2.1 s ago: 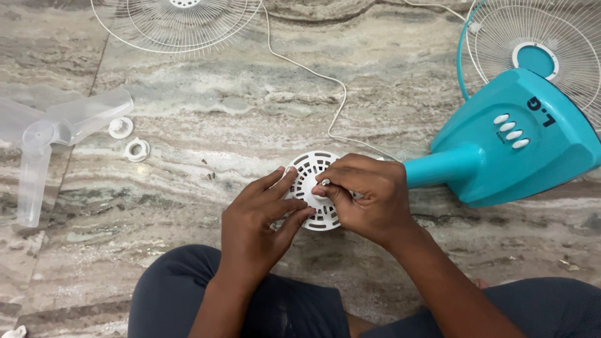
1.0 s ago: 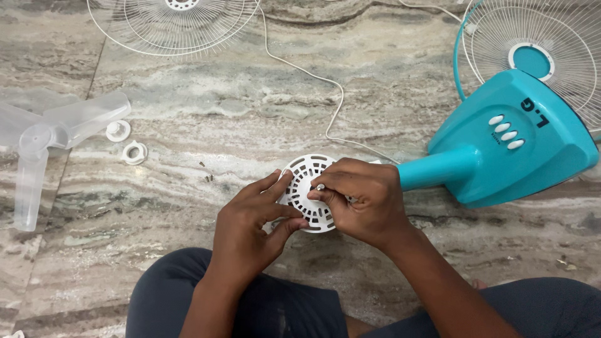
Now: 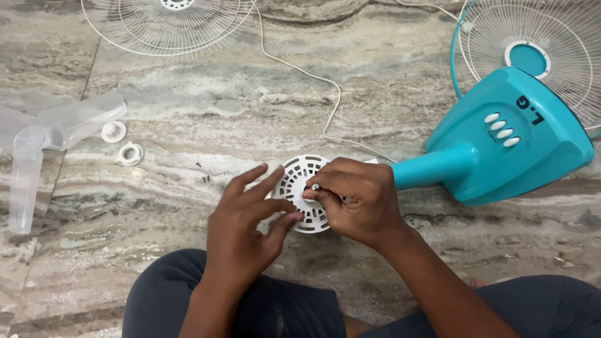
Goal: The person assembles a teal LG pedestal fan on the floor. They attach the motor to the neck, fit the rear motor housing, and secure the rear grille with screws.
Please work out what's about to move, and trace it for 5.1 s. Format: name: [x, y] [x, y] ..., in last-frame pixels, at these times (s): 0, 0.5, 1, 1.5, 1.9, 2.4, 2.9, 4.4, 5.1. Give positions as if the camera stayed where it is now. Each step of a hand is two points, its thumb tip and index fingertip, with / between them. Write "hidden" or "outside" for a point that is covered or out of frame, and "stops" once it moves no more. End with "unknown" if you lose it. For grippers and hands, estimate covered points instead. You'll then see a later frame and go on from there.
small metal screw: [298, 211] [289, 186] [296, 189] [293, 194] [295, 194] [294, 195] hidden hidden hidden
left hand: [299, 216]/[292, 206] [293, 193]/[288, 185] [296, 195]/[292, 188] [295, 200]/[285, 194] [292, 202]/[289, 194] [293, 202]/[287, 194] [292, 206]/[289, 193] [290, 200]/[289, 190] [290, 199]/[289, 192]

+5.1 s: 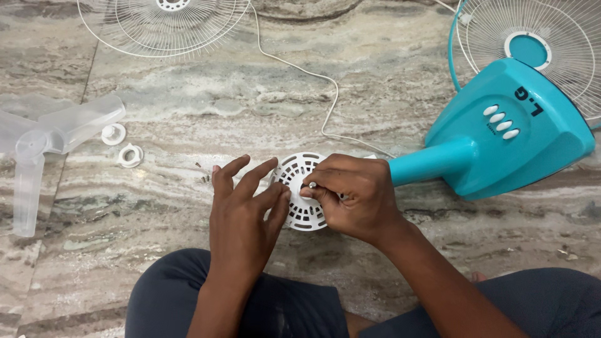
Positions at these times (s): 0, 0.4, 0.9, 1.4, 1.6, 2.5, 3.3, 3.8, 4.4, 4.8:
teal fan body with white motor housing: [462, 151] [461, 151] [459, 151] [459, 153] [461, 157] [462, 162] [455, 160] [445, 154] [440, 145] [444, 151]
left hand: [286, 197]/[285, 190] [289, 199]/[288, 190] [280, 189]/[280, 185] [298, 193]/[298, 193] [296, 192]/[297, 192] [315, 210]/[316, 202] [296, 189]/[305, 179] [308, 184]/[316, 183] [305, 180]/[316, 178] [302, 179]/[316, 177]
right hand: [305, 188]/[309, 182] [304, 188]/[307, 182] [304, 191]/[303, 185] [306, 190]/[292, 172] [328, 174]/[321, 153] [317, 212]/[323, 200] [329, 231]/[330, 223] [328, 251]/[314, 244] [330, 234]/[318, 227] [325, 226]/[315, 214]

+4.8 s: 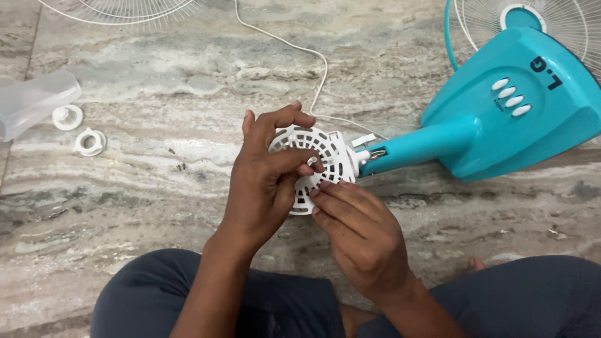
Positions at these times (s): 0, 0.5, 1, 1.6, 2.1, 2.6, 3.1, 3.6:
small metal screw: hidden hidden hidden hidden [348, 185] [318, 190] [310, 194] [314, 192]
left hand: [298, 168]/[316, 165] [287, 162]/[309, 156] [289, 166]/[312, 157] [291, 164]/[314, 159] [296, 166]/[316, 161] [303, 165]/[317, 166] stops
right hand: [327, 221]/[316, 207] [328, 210]/[322, 210] [328, 212]/[329, 204] [328, 212]/[329, 208] [343, 196]/[347, 179] [322, 197]/[321, 189] [314, 203]/[314, 193] [321, 202]/[322, 195]

